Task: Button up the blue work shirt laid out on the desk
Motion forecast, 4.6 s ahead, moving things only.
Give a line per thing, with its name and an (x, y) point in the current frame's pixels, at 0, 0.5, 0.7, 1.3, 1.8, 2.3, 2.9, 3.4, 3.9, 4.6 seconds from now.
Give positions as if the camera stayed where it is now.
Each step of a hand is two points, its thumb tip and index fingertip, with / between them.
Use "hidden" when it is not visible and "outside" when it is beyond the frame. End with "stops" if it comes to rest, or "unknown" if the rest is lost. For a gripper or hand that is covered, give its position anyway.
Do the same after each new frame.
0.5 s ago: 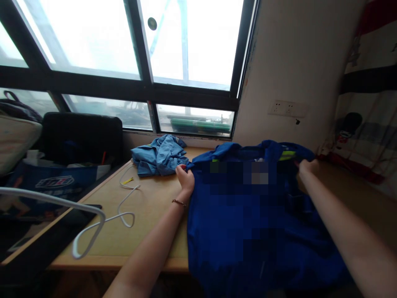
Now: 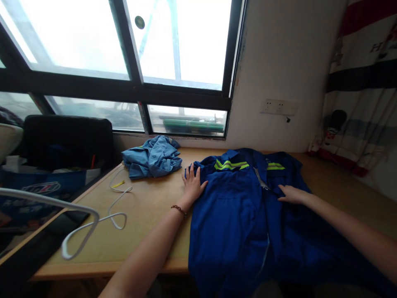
dark blue work shirt with reflective stripes: (261, 211) (263, 212) (257, 212) (260, 213) (260, 216) (255, 218) (244, 220) (235, 216) (235, 214) (233, 211)
left hand: (206, 180)/(201, 168) (220, 193)/(219, 183) (213, 187)/(210, 180) unknown
right hand: (279, 198)/(278, 189) (309, 234)/(291, 220) (306, 269)/(282, 258) (306, 232)/(293, 221) (290, 254)/(280, 253) (322, 227)/(309, 223) (243, 186)/(244, 179) (234, 190)/(237, 183) (238, 189)/(237, 190) (233, 176)/(232, 176)

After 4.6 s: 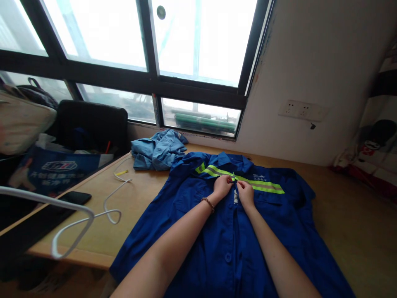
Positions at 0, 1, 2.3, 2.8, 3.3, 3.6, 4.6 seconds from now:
dark blue work shirt with reflective stripes: (232, 222) (234, 225) (234, 230) stops

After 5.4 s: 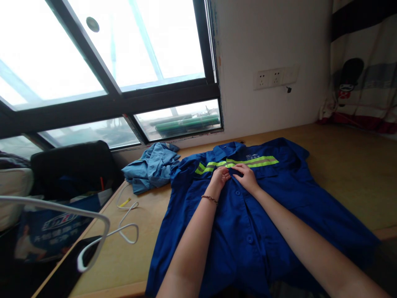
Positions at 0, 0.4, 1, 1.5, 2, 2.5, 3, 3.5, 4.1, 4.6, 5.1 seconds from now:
dark blue work shirt with reflective stripes: (246, 214) (245, 213) (246, 213) (246, 213) (244, 206) (244, 201) (245, 204) stops
left hand: (229, 169)/(226, 167) (230, 169)/(227, 167) (232, 171)/(225, 167) (231, 167)/(226, 167) (233, 165)/(226, 161) (230, 170)/(231, 161) (234, 183)/(234, 179) (234, 181)/(232, 180) (234, 181)/(233, 180) (233, 182)/(227, 178) (235, 183)/(227, 180)
right hand: (235, 174)/(231, 168) (235, 173)/(234, 166) (235, 173)/(233, 166) (236, 173)/(234, 168) (248, 186)/(244, 181) (242, 175)/(242, 178) (238, 183)/(239, 181) (239, 178)/(237, 177) (237, 180)/(236, 180) (235, 184)/(235, 178) (238, 186)/(235, 177)

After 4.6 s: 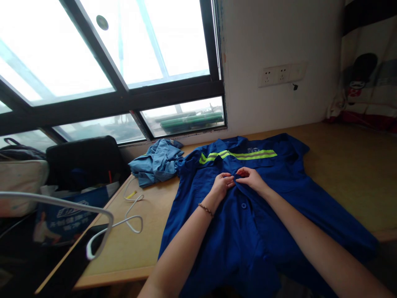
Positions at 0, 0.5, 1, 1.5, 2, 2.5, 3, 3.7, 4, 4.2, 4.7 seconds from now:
dark blue work shirt with reflective stripes: (245, 202) (246, 203) (246, 203) (247, 195) (247, 196) (250, 196) (247, 198) (244, 198) (245, 198) (245, 198) (243, 194)
left hand: (234, 178)/(229, 175) (236, 180)/(229, 176) (235, 175)/(226, 174) (233, 165)/(226, 165) (235, 166)/(230, 164) (239, 187)/(242, 183) (239, 193)/(237, 189) (241, 188)/(238, 187) (239, 185)/(236, 184) (238, 185)/(233, 183) (233, 177)/(230, 177)
right hand: (237, 180)/(237, 175) (239, 182)/(237, 174) (248, 190)/(247, 187) (248, 184)/(246, 181) (246, 190)/(244, 189) (251, 181)/(250, 185) (247, 183)/(244, 187) (243, 187)/(240, 187) (242, 187)/(241, 188) (241, 188)/(239, 190) (236, 178)/(234, 177)

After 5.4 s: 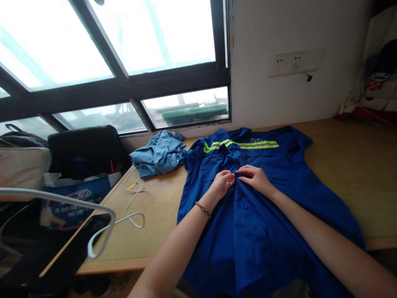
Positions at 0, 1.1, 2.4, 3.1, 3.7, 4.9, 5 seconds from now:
dark blue work shirt with reflective stripes: (246, 190) (246, 190) (255, 185) (250, 186) stops
left hand: (236, 176)/(231, 173) (237, 177)/(231, 172) (241, 165)/(243, 157) (239, 190)/(242, 183) (237, 189)/(238, 186) (275, 246)/(292, 232) (273, 236)/(287, 224)
right hand: (240, 177)/(236, 172) (242, 178)/(238, 171) (247, 187)/(255, 193) (251, 181)/(247, 180) (245, 187)/(253, 188) (254, 180)/(253, 180) (255, 179)/(254, 178)

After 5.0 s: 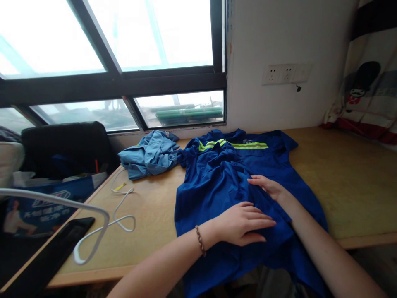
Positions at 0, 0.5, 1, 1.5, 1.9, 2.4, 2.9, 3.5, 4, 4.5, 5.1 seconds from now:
dark blue work shirt with reflective stripes: (243, 189) (244, 191) (245, 190) (245, 190) (244, 191) (245, 191) (244, 190) (245, 190) (244, 190) (243, 188) (243, 174)
left hand: (263, 238)/(276, 226) (240, 202)/(240, 198) (237, 192)/(235, 193) (239, 188)/(234, 189) (238, 187)/(234, 188) (238, 187)/(235, 188) (231, 183)/(226, 184) (230, 184)/(224, 181) (231, 185)/(225, 179) (224, 176)/(220, 171) (228, 170)/(228, 165)
right hand: (247, 182)/(246, 181) (251, 184)/(248, 178) (246, 202)/(241, 197) (246, 184)/(242, 177) (241, 185)/(240, 180) (239, 190)/(235, 186) (235, 189)/(234, 179) (234, 191)/(233, 179) (234, 191)/(230, 179) (234, 217)/(227, 184) (247, 189)/(240, 182)

